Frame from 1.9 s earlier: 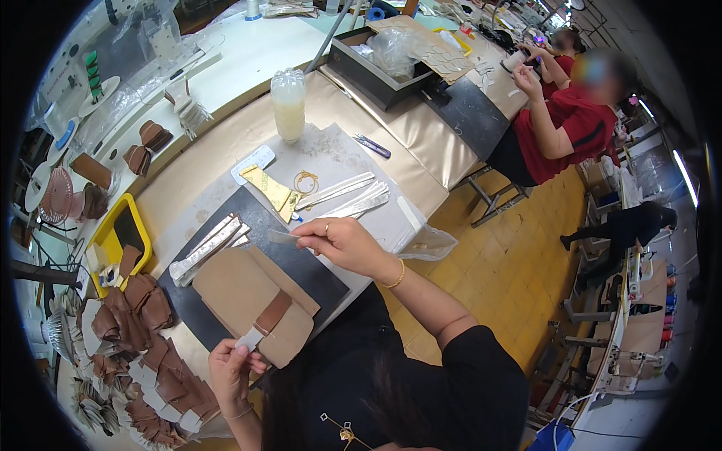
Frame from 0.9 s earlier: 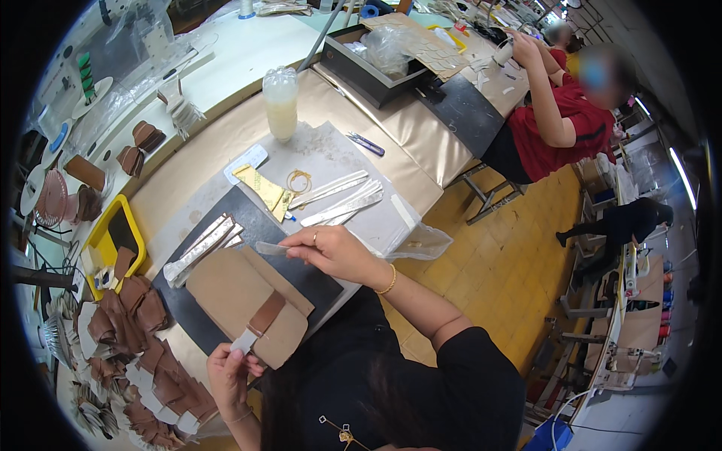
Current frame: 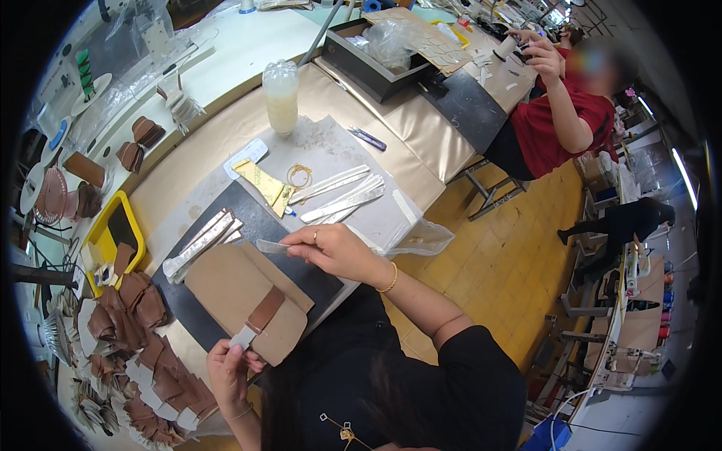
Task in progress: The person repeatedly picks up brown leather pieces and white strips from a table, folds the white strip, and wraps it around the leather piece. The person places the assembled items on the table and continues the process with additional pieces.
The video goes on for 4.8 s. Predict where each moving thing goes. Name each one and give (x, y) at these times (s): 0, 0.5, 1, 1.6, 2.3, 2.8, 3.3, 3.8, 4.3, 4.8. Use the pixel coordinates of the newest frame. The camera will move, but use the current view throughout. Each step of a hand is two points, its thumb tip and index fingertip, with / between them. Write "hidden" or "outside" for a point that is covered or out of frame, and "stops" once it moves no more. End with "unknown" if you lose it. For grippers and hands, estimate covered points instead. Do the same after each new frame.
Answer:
brown leather strip with grey tip: (265, 310) (265, 312) (266, 311) (266, 312) (276, 312) (256, 324) (262, 319) (268, 314) stops
white strip: (278, 248) (274, 254) (270, 258) (268, 264) (269, 290) (253, 335) (256, 333) (268, 325) stops
left hand: (234, 344)/(239, 347) (235, 346)/(240, 348) (235, 343)/(240, 348) (234, 345)/(240, 349) (240, 338)/(253, 343) (229, 337)/(254, 340) (244, 342)/(254, 338) (248, 341)/(256, 340) (249, 339)/(257, 339) (248, 343)/(253, 344)
right hand: (294, 250)/(286, 242) (289, 255)/(280, 248) (287, 259)/(275, 251) (284, 264)/(274, 255) (278, 288)/(279, 284) (255, 329)/(268, 323) (254, 328)/(269, 322) (271, 321)/(275, 312) (269, 319)/(279, 308) (274, 318)/(292, 299)

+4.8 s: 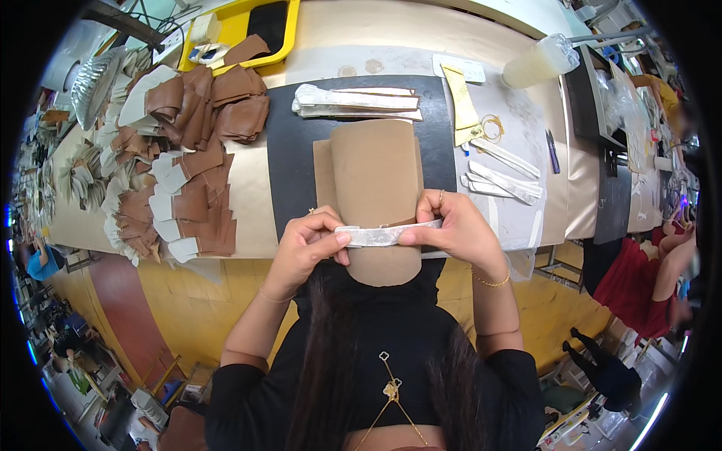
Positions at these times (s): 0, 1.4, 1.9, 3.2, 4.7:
brown leather strip with grey tip: (395, 223) (371, 231) (370, 230) (373, 223) (403, 92)
white strip: (387, 236) (370, 240) (367, 240) (365, 234) (387, 103)
left hand: (342, 234)/(344, 238) (326, 232)/(330, 234) (322, 237)/(325, 235) (329, 232)/(332, 237) (332, 105)/(325, 106)
right hand: (400, 235)/(428, 230) (402, 218)/(415, 220) (411, 209)/(413, 207) (389, 241)/(398, 214) (499, 168)/(501, 154)

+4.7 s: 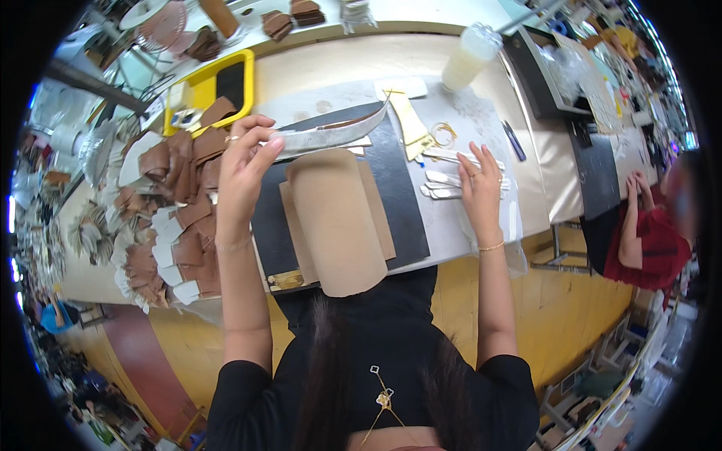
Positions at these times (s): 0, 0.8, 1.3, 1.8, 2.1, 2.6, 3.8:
brown leather strip with grey tip: hidden hidden hidden hidden (126, 275) (115, 280) (344, 253)
white strip: (453, 159) (444, 162) (456, 170) (453, 152) (463, 137) (426, 162) (293, 272)
left hand: (280, 148)/(278, 151) (164, 200)/(162, 200) (124, 250)/(123, 250) (122, 243)/(122, 250) (100, 273)/(100, 276) (82, 305)/(77, 291) (281, 240)/(320, 260)
right hand: (459, 171)/(458, 157) (473, 160)/(475, 158) (479, 162)/(478, 155) (466, 159)/(469, 156) (474, 148)/(474, 147) (437, 165)/(439, 167) (344, 261)/(358, 259)

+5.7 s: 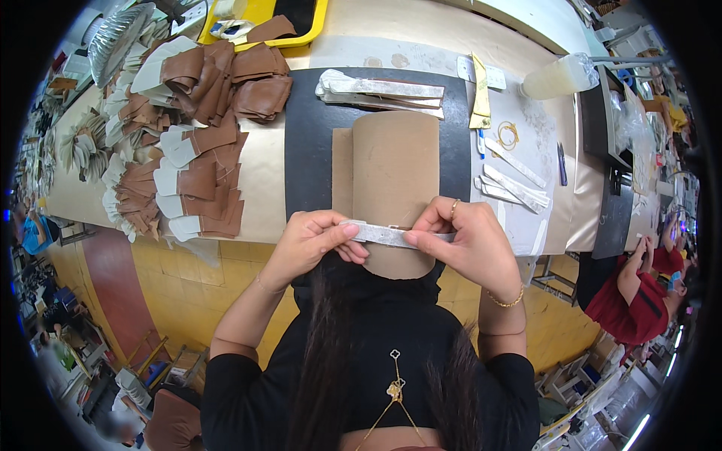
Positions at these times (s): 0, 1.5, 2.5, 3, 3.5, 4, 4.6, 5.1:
brown leather strip with grey tip: (400, 227) (371, 230) (376, 219) (426, 195) (376, 214) (376, 210) (382, 189) (378, 96)
white strip: (395, 237) (396, 235) (392, 230) (437, 216) (386, 229) (392, 226) (406, 213) (393, 90)
white strip: (516, 163) (516, 163) (516, 163) (516, 163) (516, 163) (516, 163) (516, 163) (497, 147)
left hand: (350, 223)/(360, 235) (339, 215)/(342, 224) (339, 214)/(346, 223) (347, 218)/(351, 228) (349, 218)/(351, 230) (346, 216)/(349, 228) (367, 206)/(362, 202) (346, 77)/(324, 82)
right hand: (410, 238)/(423, 234) (435, 226)/(436, 230) (455, 235)/(459, 199) (388, 250)/(370, 223) (413, 232)/(415, 214) (413, 223)/(436, 196) (409, 259)/(443, 199) (508, 166)/(511, 153)

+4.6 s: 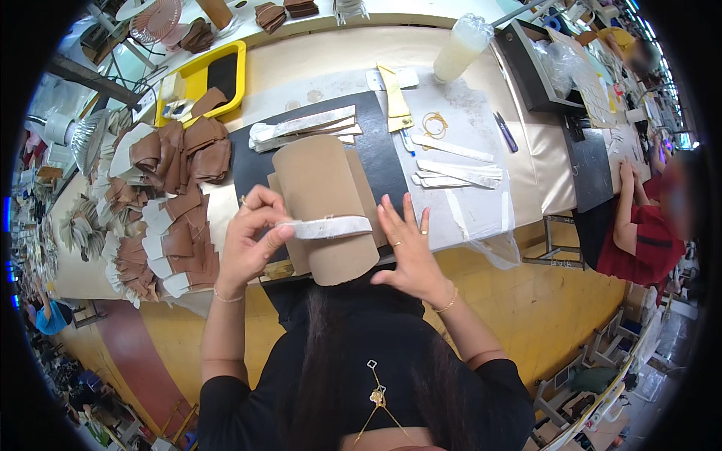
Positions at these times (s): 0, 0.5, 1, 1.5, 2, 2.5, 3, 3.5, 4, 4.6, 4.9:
brown leather strip with grey tip: (336, 218) (307, 136) (329, 137) (352, 139) stops
white strip: (333, 228) (311, 128) hidden hidden hidden hidden hidden hidden hidden hidden hidden
brown leather strip with grey tip: hidden hidden hidden hidden (113, 240) (91, 244) (364, 235) (354, 217) (337, 240) hidden hidden
white strip: (451, 148) (434, 144) (442, 154) (439, 142) (449, 104) (461, 124) (461, 146) (341, 232) (310, 239) stops
left hand: (294, 230)/(293, 229) (268, 129)/(255, 140) (191, 177)/(185, 177) (119, 234)/(108, 232) (106, 245)/(106, 251) (67, 276)/(65, 270) (298, 237)/(299, 226) (303, 236)/(309, 238) (277, 221)/(313, 239) (305, 239)/(311, 240) (305, 240)/(309, 242)
right hand: (366, 273)/(381, 208) (452, 157)/(451, 145) (462, 155)/(462, 150) (450, 148)/(452, 143) (457, 141)/(448, 112) (468, 127)/(463, 123) (471, 155)/(465, 143) (368, 220)/(373, 219) (326, 228)/(344, 229) stops

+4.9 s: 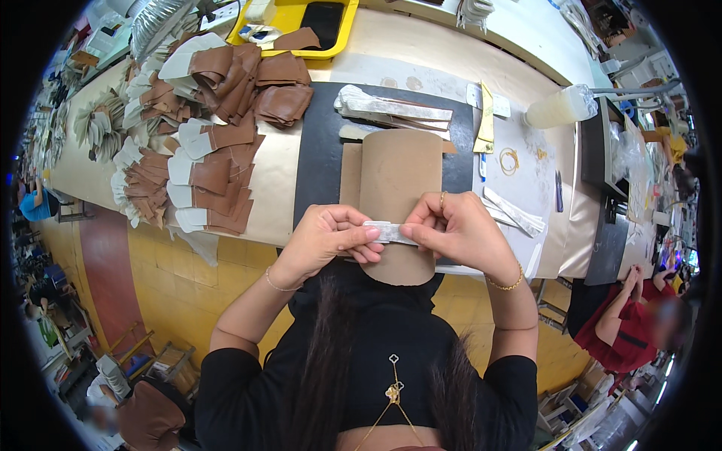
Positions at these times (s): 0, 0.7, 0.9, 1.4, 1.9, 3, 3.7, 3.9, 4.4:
brown leather strip with grey tip: hidden (415, 226) (411, 225) (405, 224) (392, 227) (378, 223) (397, 220) stops
white strip: (394, 232) (404, 235) (403, 234) (405, 233) (394, 236) (379, 231) (394, 229) stops
left hand: (372, 227)/(372, 229) (361, 226)/(362, 228) (362, 225)/(365, 229) (344, 224)/(345, 224) (345, 223)/(346, 225) (344, 225)/(345, 228) (352, 222)/(352, 223) stops
right hand: (405, 230)/(419, 234) (424, 236)/(434, 233) (421, 230)/(433, 230) (444, 234)/(449, 227) (436, 218)/(436, 216) (404, 306)/(415, 233) (400, 245)/(437, 206) (395, 246)/(436, 207) (394, 244)/(436, 201)

